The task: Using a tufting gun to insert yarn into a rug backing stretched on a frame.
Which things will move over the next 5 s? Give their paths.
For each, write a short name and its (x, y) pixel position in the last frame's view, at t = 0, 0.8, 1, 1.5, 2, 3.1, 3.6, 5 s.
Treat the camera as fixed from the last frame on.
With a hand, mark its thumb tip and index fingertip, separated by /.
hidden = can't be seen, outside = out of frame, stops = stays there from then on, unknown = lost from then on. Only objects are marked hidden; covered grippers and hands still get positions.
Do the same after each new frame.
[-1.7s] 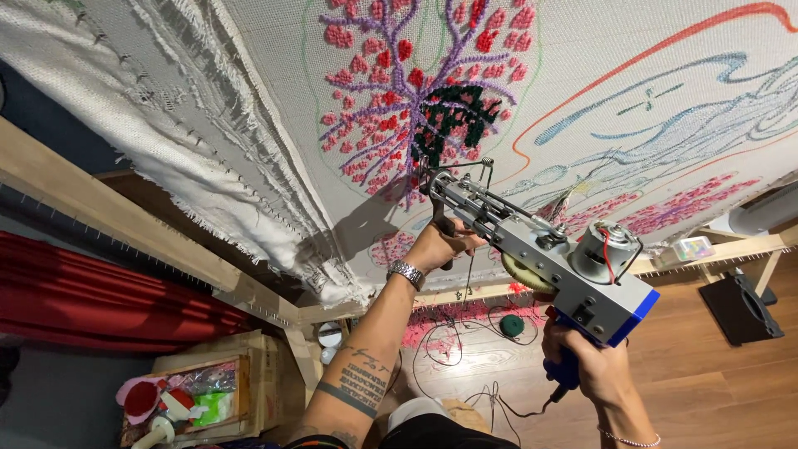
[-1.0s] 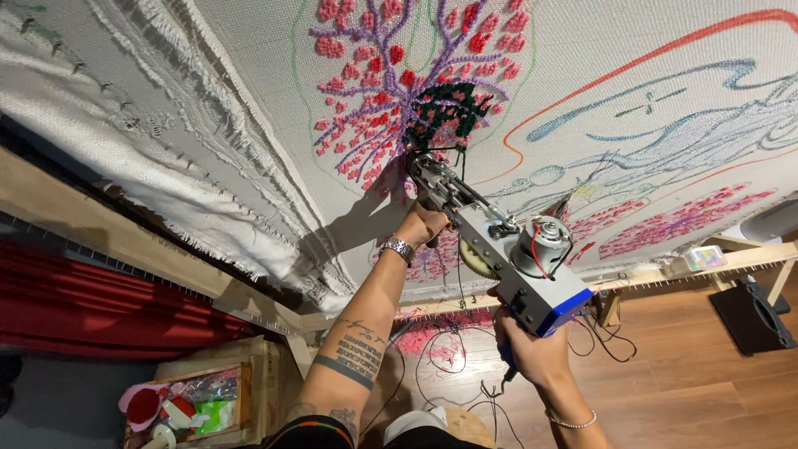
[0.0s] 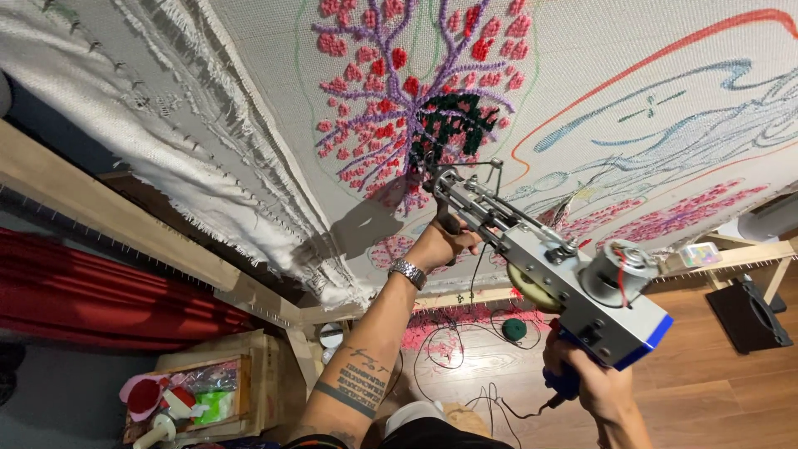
silver and blue tufting gun: (557, 272) (541, 272) (538, 275) (522, 259) (496, 250) (549, 268) (540, 262) (527, 254)
left hand: (474, 235)/(464, 230) (474, 246)/(467, 250) (473, 249)/(466, 257) (463, 236)/(451, 238) (439, 215)/(436, 217) (475, 240)/(472, 248) (476, 241)/(471, 245) (470, 221)/(460, 227)
right hand: (563, 349)/(561, 336) (550, 344)/(548, 329) (547, 349)/(544, 334) (528, 328)/(524, 317) (496, 315)/(499, 298) (558, 339)/(554, 322) (548, 334)/(543, 315) (543, 326)/(542, 317)

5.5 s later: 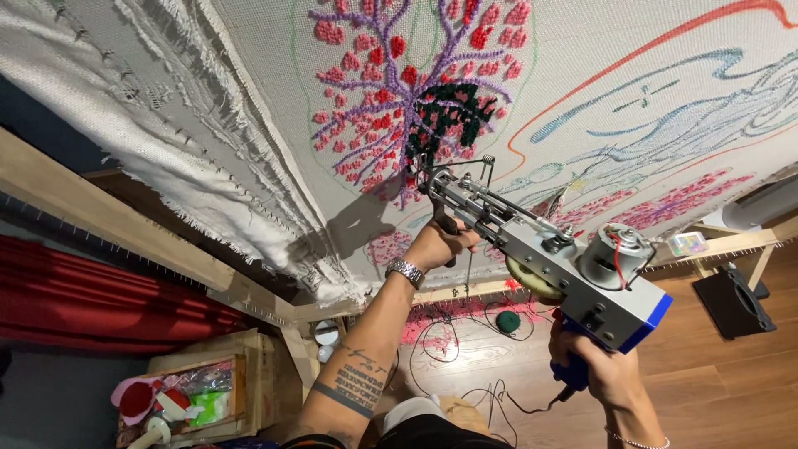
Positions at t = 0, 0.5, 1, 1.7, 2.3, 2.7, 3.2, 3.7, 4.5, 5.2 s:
silver and blue tufting gun: (556, 263) (546, 261) (519, 248) (507, 251) (565, 265) (546, 265) (537, 257) (500, 249) (511, 253) (556, 266)
left hand: (478, 237)/(473, 245) (479, 246)/(467, 249) (462, 227)/(449, 224) (452, 221)/(445, 214) (475, 231)/(472, 232) (468, 241)/(458, 245) (468, 236)/(452, 239) (441, 215)/(434, 217) (443, 219)/(432, 210) (476, 236)/(470, 240)
right hand: (568, 338)/(564, 321) (558, 338)/(552, 321) (533, 317)/(534, 313) (510, 318)/(513, 314) (574, 345)/(567, 323) (560, 343)/(552, 322) (549, 333)/(539, 312) (500, 318)/(500, 314) (513, 327)/(512, 314) (563, 347)/(557, 326)

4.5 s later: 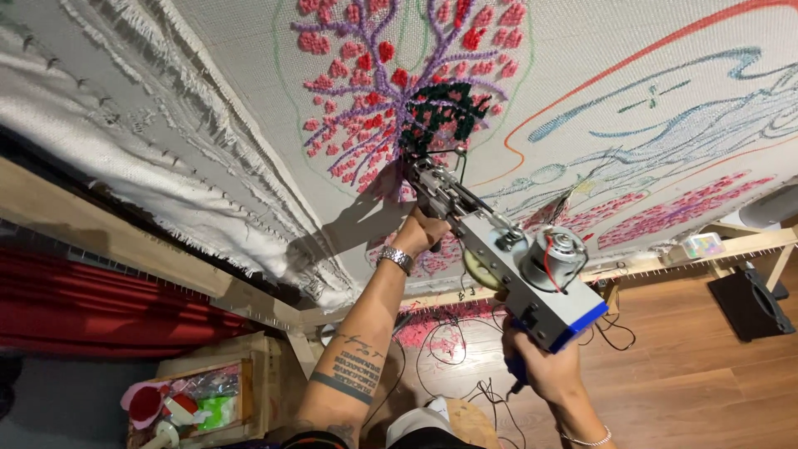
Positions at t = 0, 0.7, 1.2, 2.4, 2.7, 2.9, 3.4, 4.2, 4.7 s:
silver and blue tufting gun: (514, 259) (558, 273) (540, 274) (500, 261) (502, 261) (500, 260) (497, 261) (562, 276) (549, 273)
left hand: (446, 224)/(435, 216) (477, 242)/(472, 246) (475, 247)/(464, 254) (437, 226)/(430, 215) (439, 224)/(434, 214) (435, 222)/(433, 219) (434, 221)/(429, 212) (482, 234)/(477, 237) (474, 239)/(462, 241)
right hand: (514, 335)/(513, 322) (565, 357)/(559, 335) (549, 350)/(544, 335) (494, 333)/(490, 312) (496, 335)/(493, 314) (493, 334)/(490, 313) (492, 336)/(489, 315) (564, 362)/(560, 342) (554, 354)/(550, 336)

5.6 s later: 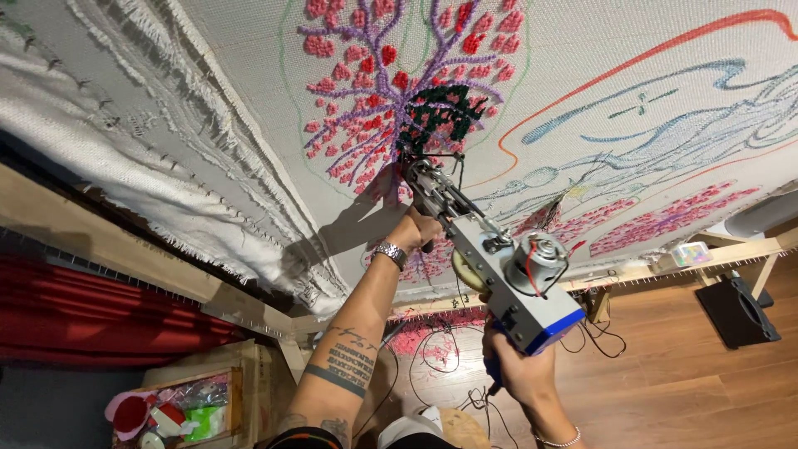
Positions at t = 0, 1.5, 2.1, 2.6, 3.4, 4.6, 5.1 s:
silver and blue tufting gun: (499, 259) (567, 281) (549, 278) (510, 261) (511, 261) (537, 257) (569, 271)
left hand: (439, 229)/(432, 227) (477, 236)/(464, 244) (484, 248)/(479, 248) (457, 232)/(450, 233) (448, 221)/(444, 224) (463, 224)/(449, 231) (486, 238)/(472, 250)
right hand: (494, 334)/(493, 320) (568, 370)/(561, 342) (556, 360)/(550, 340) (522, 337)/(525, 323) (515, 335)/(517, 317) (549, 335)/(546, 317) (581, 357)/(570, 327)

